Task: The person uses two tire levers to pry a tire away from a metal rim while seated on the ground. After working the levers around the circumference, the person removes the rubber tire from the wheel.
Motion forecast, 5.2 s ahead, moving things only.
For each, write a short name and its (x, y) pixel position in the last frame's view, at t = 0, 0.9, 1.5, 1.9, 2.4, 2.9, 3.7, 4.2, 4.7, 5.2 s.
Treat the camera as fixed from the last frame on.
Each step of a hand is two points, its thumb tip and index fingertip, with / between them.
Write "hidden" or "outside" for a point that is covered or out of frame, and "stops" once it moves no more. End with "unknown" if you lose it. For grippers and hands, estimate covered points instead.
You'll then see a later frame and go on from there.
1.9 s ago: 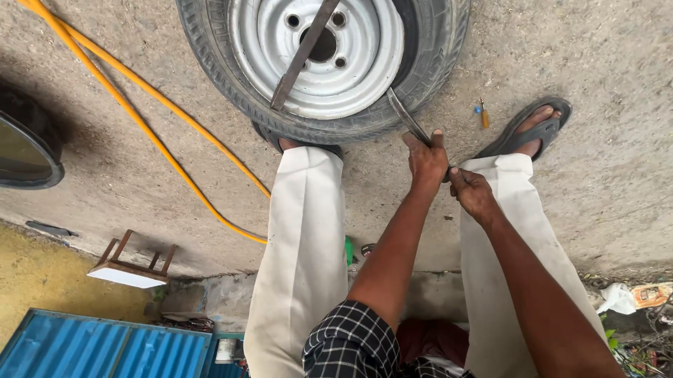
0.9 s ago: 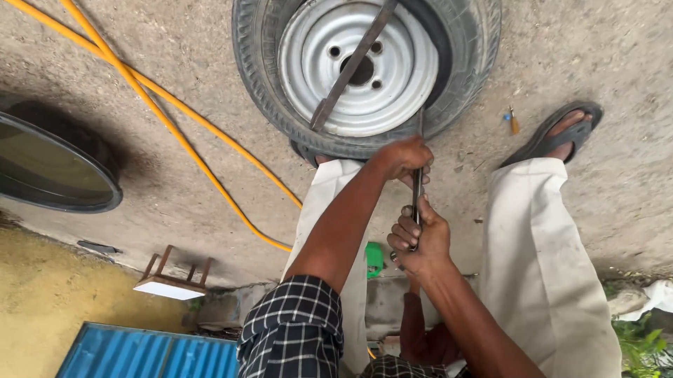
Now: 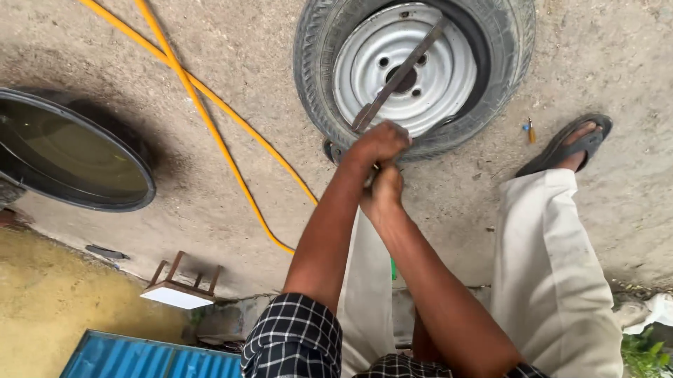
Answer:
shiny steel tire lever: (375, 167) (456, 143) (458, 187) (418, 137) (402, 161) (434, 178) (430, 194) (418, 177) (373, 147) (418, 182)
dark iron tire lever with loop handle: (402, 71) (402, 71) (402, 71) (402, 71) (402, 71) (402, 71) (402, 71) (402, 71) (402, 71) (400, 88)
left hand: (403, 148)/(404, 146) (486, 154)/(453, 149) (461, 163)/(453, 161) (428, 133)/(422, 134) (395, 161)/(384, 164) (425, 161)/(441, 169) (425, 151)/(435, 167) (417, 152)/(430, 162) (357, 114)/(376, 111) (380, 124)/(363, 109)
right hand: (385, 153)/(373, 152) (492, 174)/(489, 193) (479, 197)/(463, 220) (390, 142)/(377, 154) (384, 184)/(381, 191) (451, 208)/(440, 218) (443, 211)/(429, 236) (423, 189)/(413, 201) (383, 132)/(366, 136) (413, 186)/(401, 198)

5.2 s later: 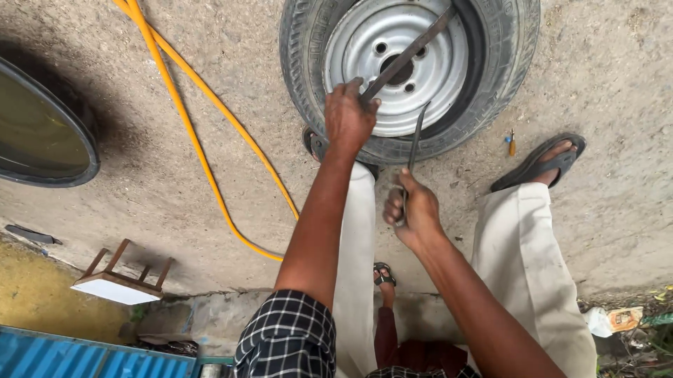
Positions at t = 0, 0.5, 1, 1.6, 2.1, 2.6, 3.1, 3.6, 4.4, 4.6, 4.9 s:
gray tire with silver metal rim: (405, 61) (405, 61) (405, 61) (392, 34) (415, 43) (409, 37) (410, 49) stops
shiny steel tire lever: (410, 165) (438, 160) (471, 161) (453, 175) (489, 165) (489, 141) (475, 133) (458, 137) (437, 128) (423, 107) (406, 123)
dark iron tire lever with loop handle: (405, 58) (297, 38) hidden hidden outside stops
left hand: (373, 102)/(356, 84) (262, 76)/(261, 72) outside (403, 84)/(381, 62) (428, 72)/(391, 62) (405, 63)/(380, 62) (508, 128)/(475, 141) (479, 147)/(456, 140) (456, 106)/(450, 116) (420, 114)/(405, 110) (394, 134)/(384, 125)
right hand: (405, 169)/(391, 181) (446, 201)/(451, 201) (477, 207)/(482, 192) (452, 205)/(455, 189) (478, 194)/(480, 178) (516, 184)/(514, 174) (516, 170)/(512, 173) (486, 174)/(482, 186) (439, 138)/(420, 150) (384, 121)/(368, 115) (372, 147)/(362, 142)

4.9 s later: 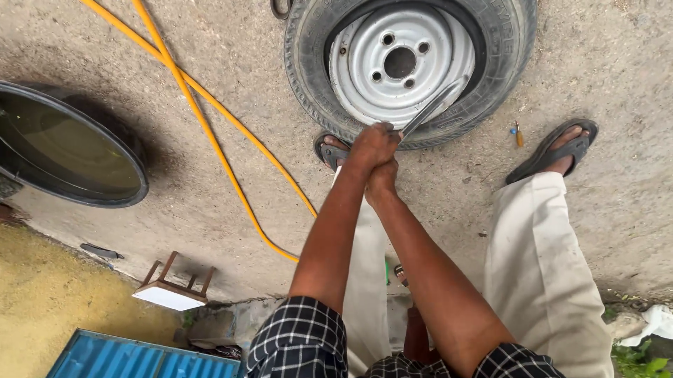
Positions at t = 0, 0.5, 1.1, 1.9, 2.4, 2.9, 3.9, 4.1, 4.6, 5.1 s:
shiny steel tire lever: (413, 123) (455, 159) (451, 138) (400, 124) (421, 168) (453, 159) (399, 120) (378, 115) (413, 177) (426, 172)
left hand: (401, 135)/(392, 127) (476, 163)/(452, 156) (472, 149)/(442, 145) (396, 92)/(401, 116) (364, 147)/(365, 157) (447, 150)/(463, 162) (377, 136)/(399, 144) (311, 153)/(336, 156) (390, 160)/(396, 169) (429, 170)/(438, 184)
right hand: (382, 150)/(372, 145) (474, 206)/(469, 212) (480, 181)/(473, 197) (412, 119)/(395, 121) (398, 197)/(400, 202) (470, 191)/(460, 207) (403, 106)/(387, 109) (356, 101)/(336, 110) (411, 209)/(401, 210) (437, 205)/(434, 220)

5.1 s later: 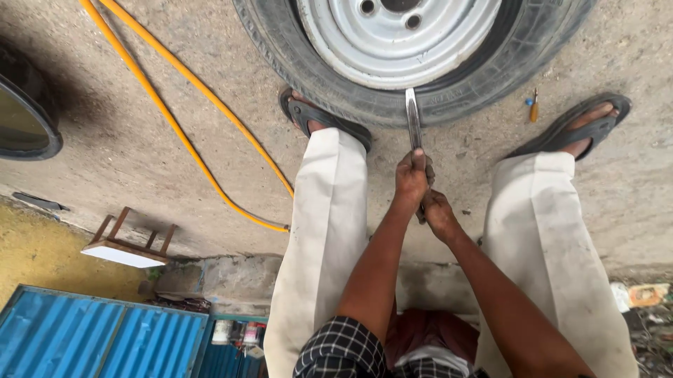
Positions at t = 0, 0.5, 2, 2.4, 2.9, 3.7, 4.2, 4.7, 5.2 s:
gray tire with silver metal rim: (405, 19) (405, 19) (405, 19) (405, 19) (405, 19) (405, 19) (405, 19) outside outside
shiny steel tire lever: (416, 150) (412, 145) (409, 42) (361, 161) (348, 127) (377, 97) (446, 48) (464, 54) (464, 54)
left hand: (420, 149)/(429, 166) (420, 138)/(425, 157) (326, 156)/(344, 158) (329, 142)/(345, 146) (331, 131)/(330, 130) (371, 108)/(368, 111) (372, 92)/(363, 91) outside (343, 5)/outside
right hand: (423, 187)/(419, 204) (420, 184)/(416, 200) outside/(413, 30) (332, 205)/(335, 194) (318, 173)/(310, 173) (352, 169)/(341, 172) (491, 53)/(498, 45) outside outside

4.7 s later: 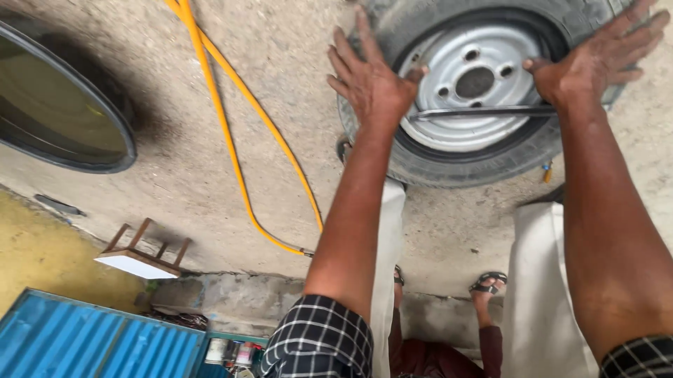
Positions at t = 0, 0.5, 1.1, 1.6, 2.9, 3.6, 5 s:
gray tire with silver metal rim: (475, 82) (494, 62) (500, 166) (476, 158) (509, 158) (507, 163) (519, 155)
shiny steel tire lever: (505, 111) (505, 111) (505, 111) (511, 122) outside stops
left hand: (416, 67)/(352, 11) (411, 79)/(360, 19) (405, 112)/(345, 39) (401, 82)/outside (311, 34)/(342, 34) (314, 33)/(344, 36) (338, 44)/(326, 12)
right hand: (527, 57)/(643, 7) (526, 73)/(663, 17) (524, 105)/outside (482, 127)/(494, 93) (438, 80)/(477, 50) (431, 87)/(468, 61) (423, 86)/(466, 54)

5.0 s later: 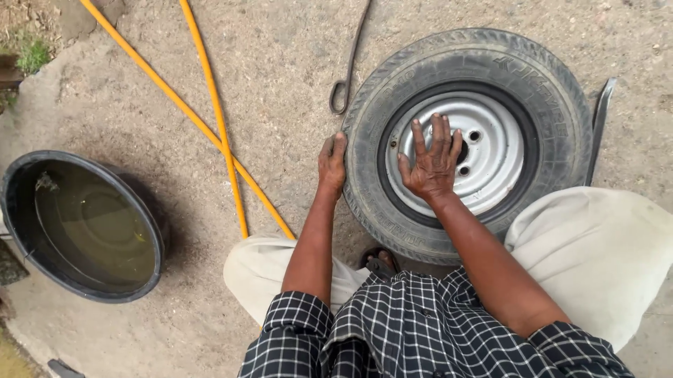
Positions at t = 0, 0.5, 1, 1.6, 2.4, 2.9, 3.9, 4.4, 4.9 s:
gray tire with silver metal rim: (465, 146) (440, 148) (438, 138) (532, 132) (525, 127) (543, 125) (554, 130) (526, 160) (437, 143)
left hand: (340, 133)/(334, 137) (329, 131)/(333, 140) (348, 121)/(334, 123) (497, 185)/(484, 96) (473, 65)/(470, 16) (515, 49)/(487, 39) (548, 204)/(526, 152) (520, 192)/(524, 189) (393, 169)/(399, 169)
right hand: (402, 156)/(415, 122) (477, 126)/(502, 101) (521, 119)/(547, 130) outside (610, 114)/outside (610, 85)/outside outside (666, 190)/(635, 176) (465, 253)/(458, 242)

